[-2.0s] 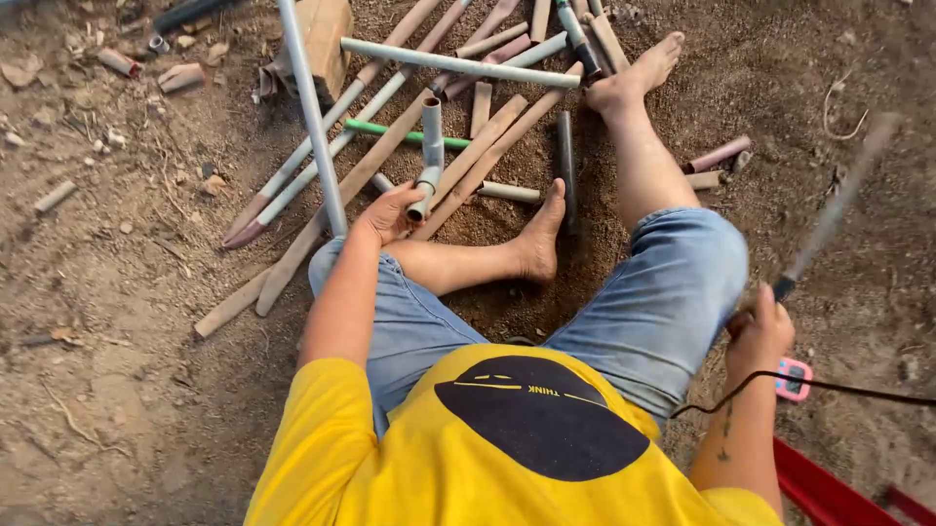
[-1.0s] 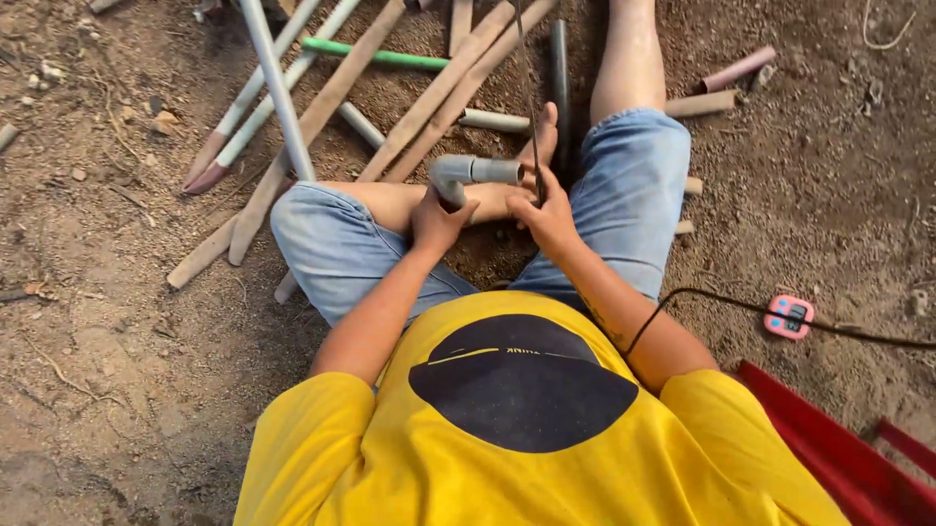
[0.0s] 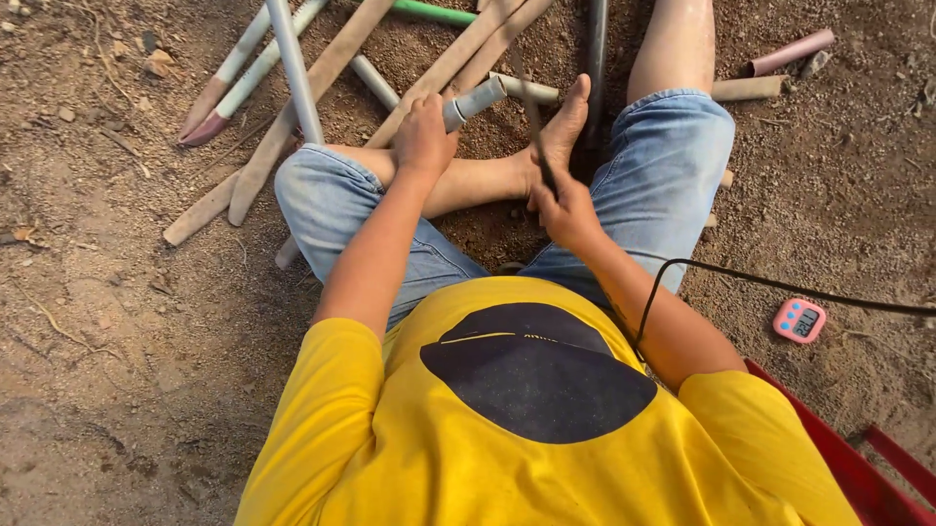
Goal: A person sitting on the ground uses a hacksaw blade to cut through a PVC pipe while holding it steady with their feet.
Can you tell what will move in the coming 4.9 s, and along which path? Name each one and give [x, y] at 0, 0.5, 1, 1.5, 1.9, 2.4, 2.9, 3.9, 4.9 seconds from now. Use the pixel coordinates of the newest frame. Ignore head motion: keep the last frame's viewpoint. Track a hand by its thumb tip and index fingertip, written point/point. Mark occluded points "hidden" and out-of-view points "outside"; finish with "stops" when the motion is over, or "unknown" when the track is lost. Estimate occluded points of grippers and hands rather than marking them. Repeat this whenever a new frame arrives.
gray PVC pipe with elbow fittings: [461, 107] [464, 109] [466, 112] [465, 127] [453, 124] [460, 129] [469, 133] [460, 111] [464, 112]
hacksaw blade with dark handle: [531, 114] [481, 137] [476, 137] [472, 152] [463, 148] [469, 150] [471, 150] [498, 154] [480, 126]
left hand: [452, 130]/[437, 106] [464, 125]/[441, 115] [463, 140]/[447, 129] [453, 159]/[445, 150] [437, 154]/[436, 147] [450, 160]/[449, 152] [449, 160]/[448, 152] [451, 147]/[446, 134] [458, 142]/[449, 130]
right hand: [538, 191]/[533, 156] [531, 229]/[526, 185] [542, 227]/[521, 184] [543, 239]/[517, 196] [536, 221]/[500, 186] [526, 223]/[506, 182] [518, 214]/[502, 174] [548, 237]/[542, 192] [537, 204]/[519, 159]

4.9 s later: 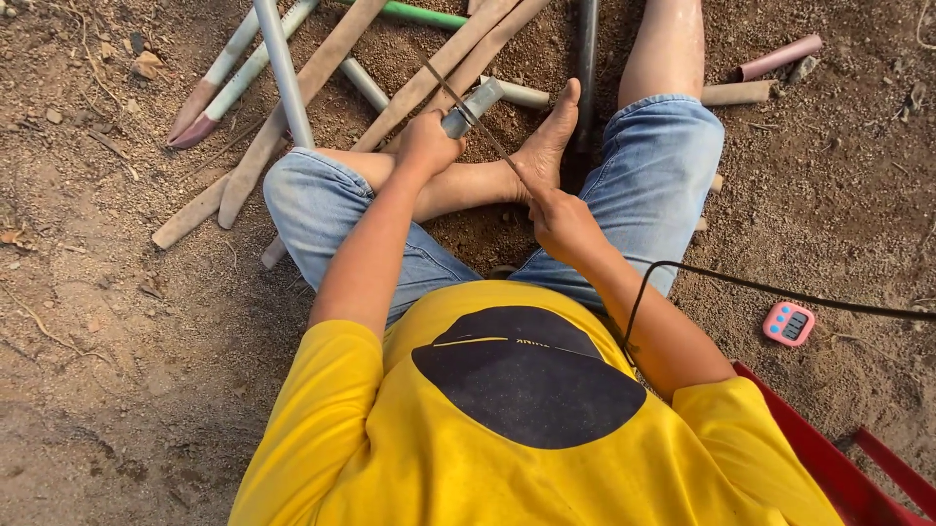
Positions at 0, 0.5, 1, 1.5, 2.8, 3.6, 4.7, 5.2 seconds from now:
gray PVC pipe with elbow fittings: [465, 113] [471, 116] [471, 132] [459, 122] [473, 132] stops
hacksaw blade with dark handle: [480, 124] [478, 126] [491, 158] [488, 157] [493, 164] [473, 156] [476, 160] [492, 170]
left hand: [459, 142]/[450, 131] [453, 144]/[449, 134] [461, 164]/[457, 153] [449, 157]/[450, 148] [456, 162]/[457, 152] stops
right hand: [537, 202]/[518, 157] [535, 210]/[517, 170] [546, 231]/[528, 193] [551, 237]/[533, 195] [549, 228]/[541, 196] [520, 196]/[507, 182] [523, 200]/[512, 196] [534, 209]/[524, 206]

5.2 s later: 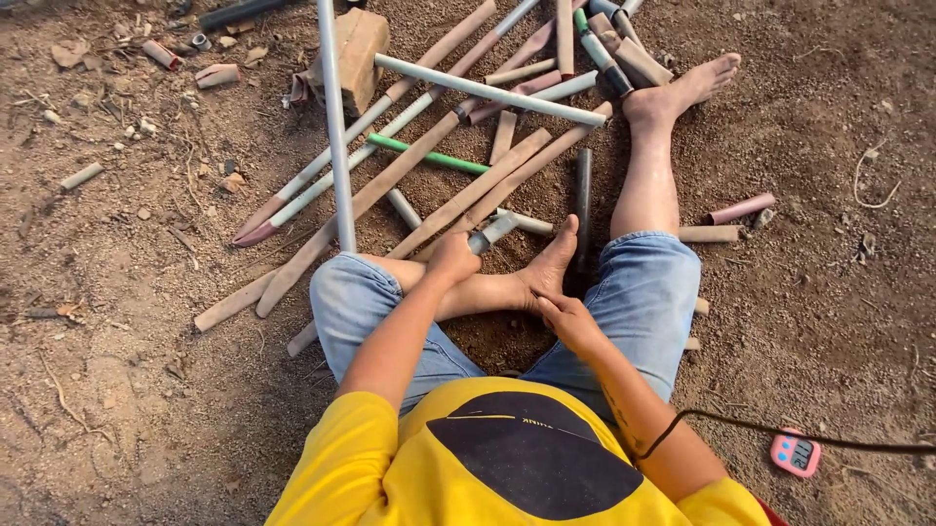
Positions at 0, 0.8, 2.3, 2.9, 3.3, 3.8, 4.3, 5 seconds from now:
gray PVC pipe with elbow fittings: [486, 237] [482, 235] [471, 224] [471, 225] [470, 222] [472, 224] [475, 228] [480, 233]
hacksaw blade with dark handle: [505, 264] [499, 259] [516, 266] [515, 265] [514, 261] [513, 267] [514, 278] [489, 238]
right hand: [540, 298]/[530, 296] [534, 297]/[524, 294] [563, 308]/[553, 295] [564, 310]/[555, 295] [557, 308]/[547, 291] [560, 315]/[549, 298] [562, 322]/[553, 306] [533, 301]/[526, 266]

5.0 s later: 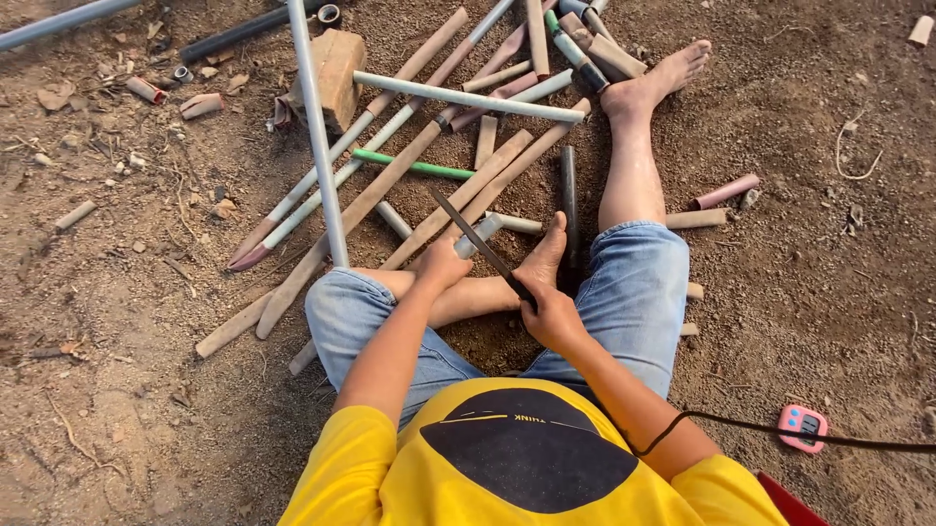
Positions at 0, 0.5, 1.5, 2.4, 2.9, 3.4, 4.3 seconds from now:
hacksaw blade with dark handle: [480, 245] [488, 253] [497, 273] [477, 256] [493, 272] [495, 273] [481, 262]
right hand: [528, 305]/[518, 270] [538, 311]/[524, 282] [543, 315]/[535, 301] [512, 294]/[508, 285] [527, 312]/[522, 299] [536, 316]/[528, 302] [518, 298]/[513, 287]

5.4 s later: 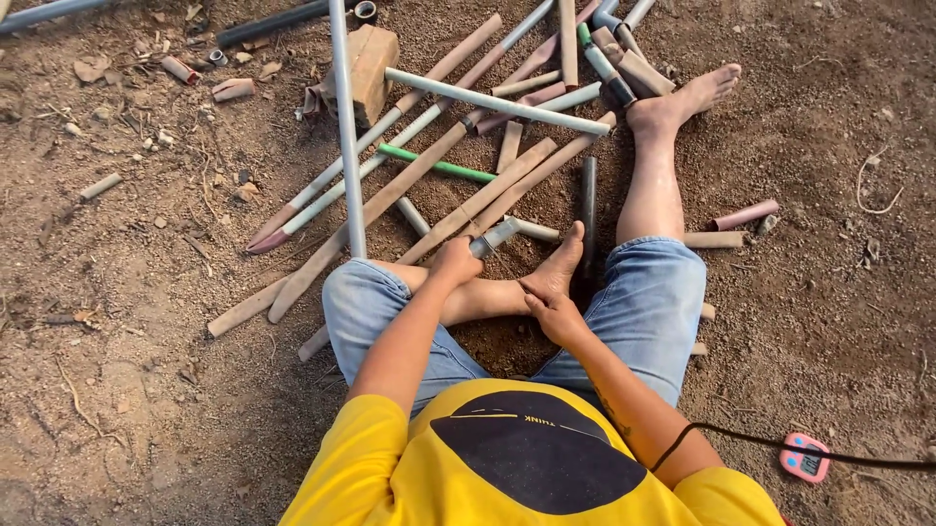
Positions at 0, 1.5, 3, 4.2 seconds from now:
hacksaw blade with dark handle: [494, 259] [509, 274] [489, 256] [496, 258]
right hand: [527, 295]/[523, 282] [556, 319]/[550, 307] [524, 293]/[518, 281] [527, 303]/[521, 282]

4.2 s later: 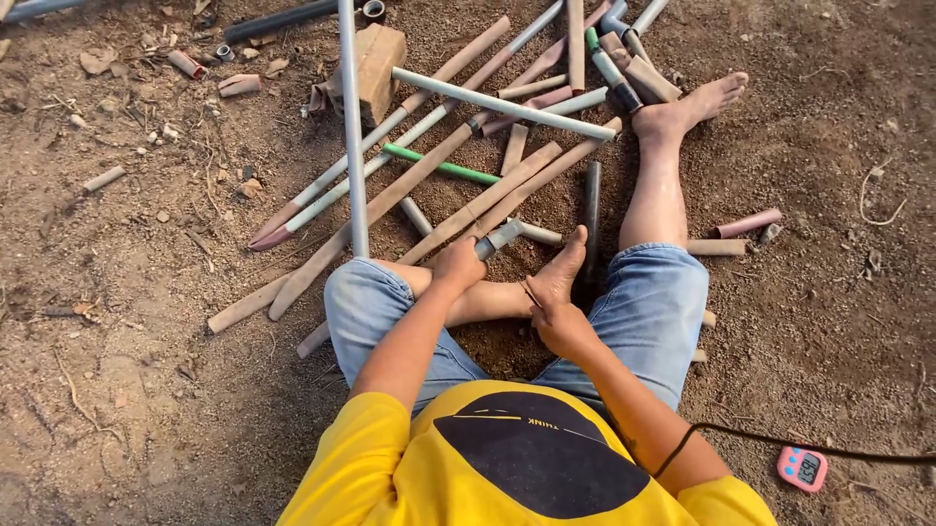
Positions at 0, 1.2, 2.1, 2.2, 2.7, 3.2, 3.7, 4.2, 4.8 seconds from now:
hacksaw blade with dark handle: [505, 260] [502, 255] [506, 263] [519, 276] [511, 267] [517, 272] [502, 258] [509, 268] [508, 265]
right hand: [535, 306]/[529, 285] [536, 307]/[527, 286] [542, 317]/[534, 295] [557, 324]/[544, 305] [547, 309]/[539, 300] [559, 314]/[550, 314] [534, 299]/[527, 289] [545, 307]/[537, 303] [535, 318]/[533, 303]

